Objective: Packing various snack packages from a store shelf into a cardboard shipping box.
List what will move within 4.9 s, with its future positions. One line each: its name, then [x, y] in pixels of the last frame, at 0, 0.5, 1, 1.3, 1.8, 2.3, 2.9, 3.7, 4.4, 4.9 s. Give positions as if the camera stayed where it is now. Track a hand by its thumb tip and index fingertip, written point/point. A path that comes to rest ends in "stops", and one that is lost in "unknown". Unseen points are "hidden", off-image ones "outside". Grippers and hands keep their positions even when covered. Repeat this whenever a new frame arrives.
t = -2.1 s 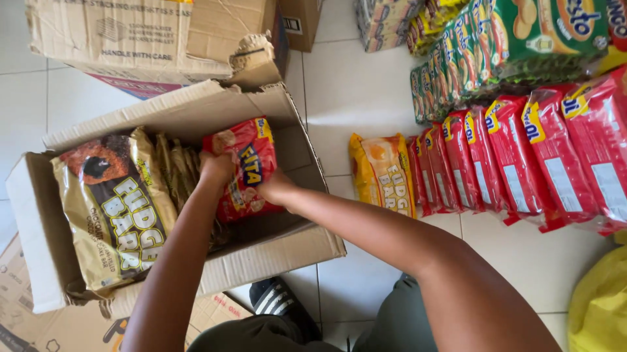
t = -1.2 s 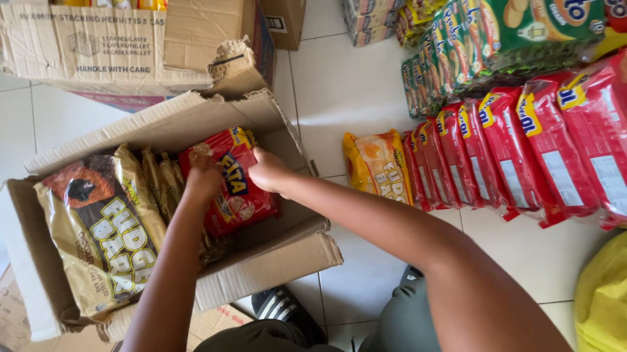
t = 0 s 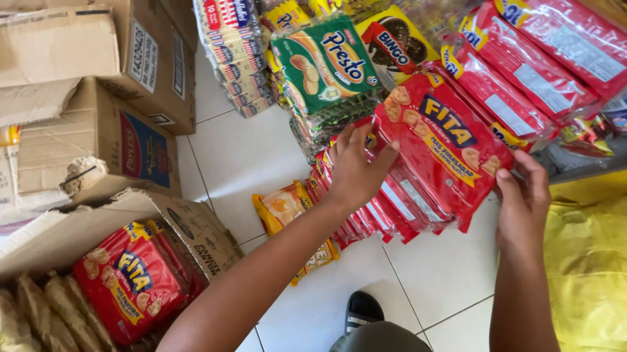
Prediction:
red Fita crackers pack: [443, 142] [389, 179] [127, 269] [69, 288] [123, 284] [123, 277] [127, 275] [120, 281] stops
red Fita crackers pack: hidden hidden [419, 152] [419, 152] [419, 152] [419, 152] [419, 152] [419, 152] [427, 149] [413, 177]
left hand: [395, 147]/[368, 124] [339, 165]/[322, 146] [108, 255]/[123, 240] [48, 280]/[56, 270] [95, 284]/[72, 270] [105, 277]/[81, 270] [156, 321]/[159, 324] [152, 304]/[160, 300] [373, 133]/[347, 110] [346, 165]/[332, 144]
right hand: [504, 172]/[516, 153] [458, 231]/[484, 176] [208, 286]/[190, 263] [116, 295]/[114, 289] [164, 290]/[163, 290] [168, 286]/[151, 286] [166, 286]/[165, 256] [154, 260]/[148, 224] [506, 180]/[519, 166] [470, 205]/[482, 172]

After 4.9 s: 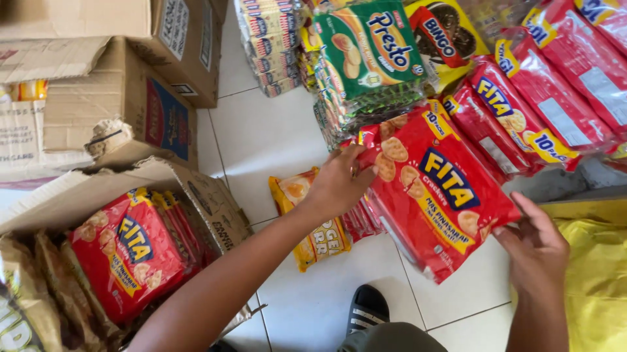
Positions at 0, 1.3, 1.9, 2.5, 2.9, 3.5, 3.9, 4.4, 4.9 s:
red Fita crackers pack: [439, 190] [106, 252] [84, 252] [96, 258] [134, 247] [143, 238] [153, 226] [93, 273] [93, 273]
left hand: [373, 169]/[360, 144] [70, 222]/[72, 210] [89, 247]/[45, 220] [135, 278]/[105, 255] [233, 287]/[242, 283] [250, 269]/[261, 266] [242, 276]/[252, 275] [225, 287]/[222, 298] [365, 224]/[343, 176]
right hand: [499, 229]/[518, 196] [148, 283]/[148, 271] [153, 272]/[145, 246] [151, 266]/[158, 251] [157, 207]/[163, 209] [147, 183]/[142, 198] [170, 171]/[169, 183] [231, 206]/[222, 184] [498, 217]/[505, 206]

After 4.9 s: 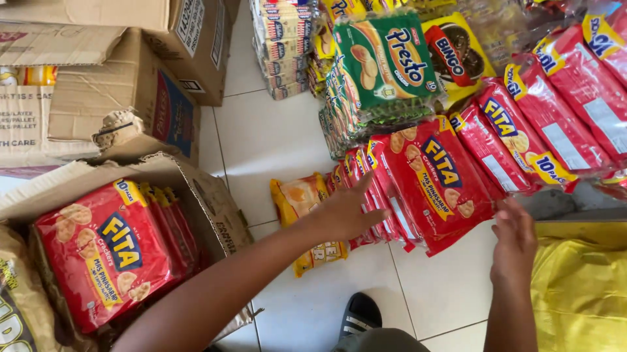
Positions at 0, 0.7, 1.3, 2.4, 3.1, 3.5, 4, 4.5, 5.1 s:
red Fita crackers pack: [435, 180] [429, 192] [305, 221] [70, 248] [68, 243] [74, 235] [98, 250] stops
red Fita crackers pack: hidden hidden [419, 179] [419, 179] [419, 179] [419, 179] [419, 179] [415, 174] [398, 204]
left hand: [385, 215]/[363, 170] [400, 219]/[363, 171] [264, 275]/[245, 203] [99, 315]/[60, 275] [101, 280]/[92, 238] [107, 273]/[98, 235] [191, 269]/[152, 200] [384, 188]/[353, 171] [368, 201]/[348, 184]
right hand: [504, 217]/[510, 207] [475, 213]/[474, 198] [380, 245]/[384, 213] [173, 248]/[169, 213] [157, 226]/[160, 239] [161, 222]/[162, 234] [305, 146]/[282, 140] [444, 186]/[452, 170] [433, 205]/[428, 195]

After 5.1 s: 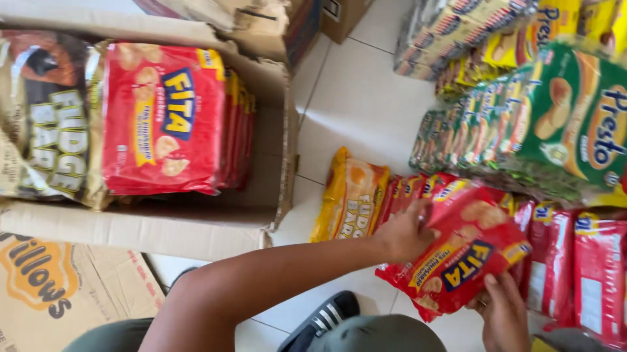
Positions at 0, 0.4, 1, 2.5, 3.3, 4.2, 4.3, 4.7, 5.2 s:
red Fita crackers pack: [460, 254] [390, 209] [327, 255] [172, 222] [189, 214] [233, 209] [245, 198] [278, 130] [286, 110]
left hand: [439, 235]/[424, 200] [277, 241]/[296, 153] [163, 259]/[183, 188] [134, 251]/[137, 199] [144, 231]/[154, 203] [191, 245]/[189, 223] [207, 243]/[196, 226] [276, 203]/[283, 173] [289, 147]/[285, 151]
right hand: [494, 278]/[492, 263] [453, 253]/[469, 206] [506, 227]/[500, 188] [211, 265]/[229, 195] [224, 214]/[252, 205] [291, 222]/[290, 182] [301, 198]/[290, 165] [300, 91]/[285, 79] [298, 67]/[300, 83]

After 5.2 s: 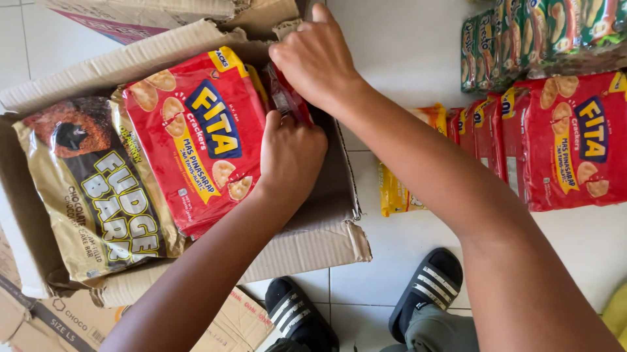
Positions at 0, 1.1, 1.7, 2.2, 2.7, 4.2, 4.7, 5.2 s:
red Fita crackers pack: [290, 100] [281, 123] stops
yellow Fudge Barr pack: [407, 171] [394, 178] [402, 190] [547, 176] outside [184, 278] [229, 254] [228, 250]
left hand: [308, 138]/[305, 143] [386, 156]/[380, 143] [382, 186]/[384, 163] [439, 188]/[445, 178] outside [156, 316]/[138, 271] [167, 286]/[170, 256] [208, 289]/[177, 253]
right hand: [285, 48]/[293, 65] [397, 158]/[395, 124] [414, 183]/[401, 152] [526, 197]/[539, 126] outside/[267, 325] [189, 305]/[142, 280] [257, 272]/[241, 238] [262, 284]/[256, 237]

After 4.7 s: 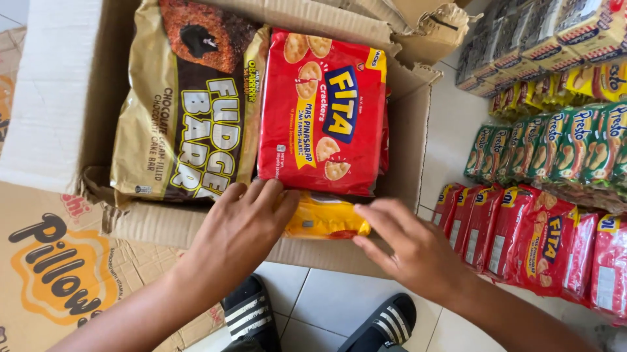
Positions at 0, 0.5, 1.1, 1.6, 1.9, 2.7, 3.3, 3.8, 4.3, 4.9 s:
yellow Fudge Barr pack: [323, 217] [307, 214] [303, 206] [298, 197] [295, 206] stops
red Fita crackers pack: [541, 241] [541, 241] [541, 241] [541, 241] [541, 241] [525, 242] [515, 228] [533, 247] [596, 193] [454, 161]
left hand: [268, 221]/[288, 194] [297, 240]/[286, 194] [310, 256]/[289, 200] [315, 262]/[283, 208] [341, 280]/[326, 227] [497, 245]/[477, 229] [522, 249]/[496, 234] [542, 260]/[513, 237] [576, 244]/[595, 233] [446, 221]/[413, 166]
right hand: [357, 243]/[359, 207] [339, 257]/[341, 213] [322, 262]/[331, 213] [326, 264]/[326, 223] [426, 264]/[414, 210] [508, 248]/[533, 234] [506, 262]/[528, 241] [527, 283]/[547, 265] outside [465, 173]/[470, 127]

